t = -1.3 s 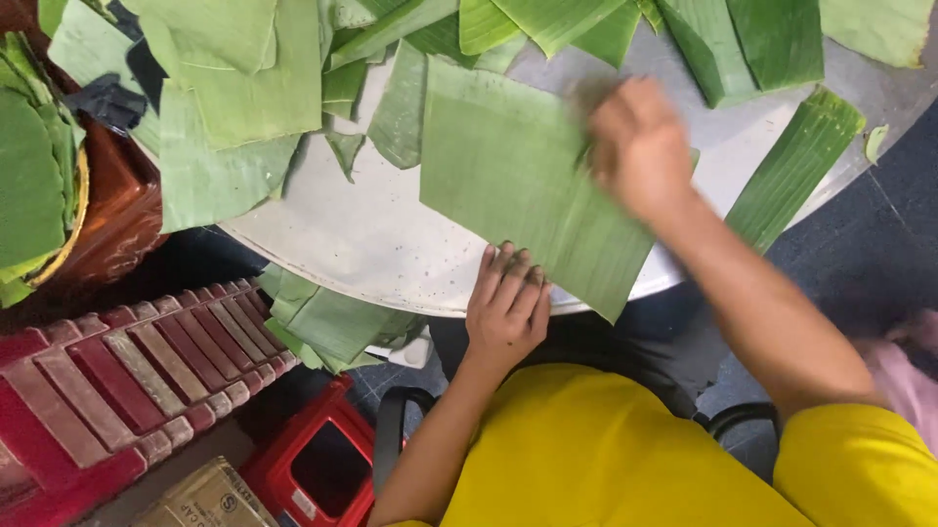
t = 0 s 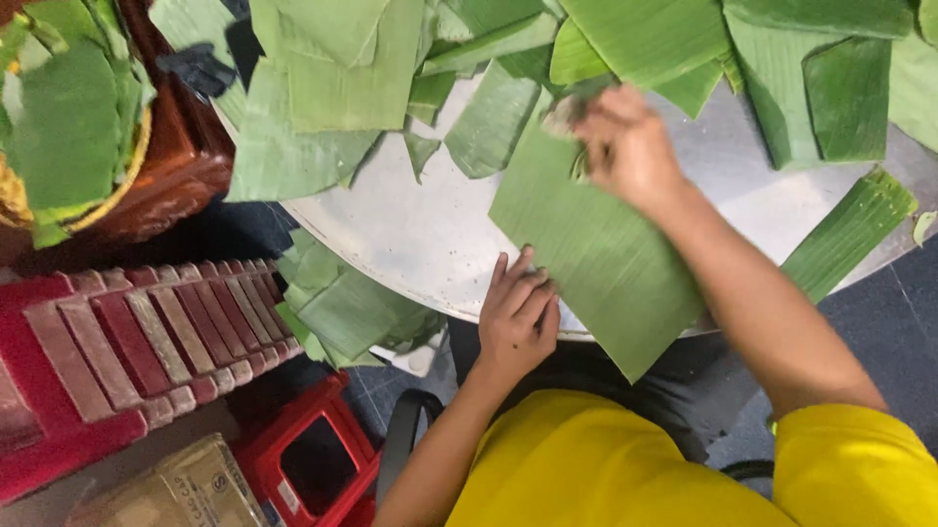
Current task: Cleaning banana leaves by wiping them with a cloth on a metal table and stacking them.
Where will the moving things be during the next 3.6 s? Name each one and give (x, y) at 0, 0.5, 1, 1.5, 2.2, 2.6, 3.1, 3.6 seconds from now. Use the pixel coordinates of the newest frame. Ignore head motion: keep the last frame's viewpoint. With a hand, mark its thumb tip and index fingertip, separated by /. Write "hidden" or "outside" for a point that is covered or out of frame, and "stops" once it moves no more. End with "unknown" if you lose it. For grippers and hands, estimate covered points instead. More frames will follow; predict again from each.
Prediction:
wadded greenish wiping cloth: (572, 124) (555, 108) (530, 211) (525, 204) (573, 242) (653, 180) (599, 194) (661, 149)
large rectangular banana leaf piece: (601, 242) (605, 251) (630, 251) (635, 243) (643, 278) (631, 285) (645, 270) (642, 259)
narrow pale banana leaf strip: hidden hidden hidden hidden (541, 171) (516, 163) (447, 168) (447, 168)
left hand: (556, 299)/(558, 294) (563, 296)/(561, 289) (585, 305)/(525, 225) (585, 309)/(501, 212) (583, 309)/(511, 212) (535, 243)/(489, 198) (592, 293)/(571, 255) (608, 316)/(568, 255)
right hand: (592, 142)/(584, 162) (557, 125)/(549, 142) (555, 209)/(561, 216) (539, 209)/(538, 211) (587, 240)/(578, 232) (662, 173)/(667, 158) (603, 217)/(616, 224) (655, 169)/(667, 188)

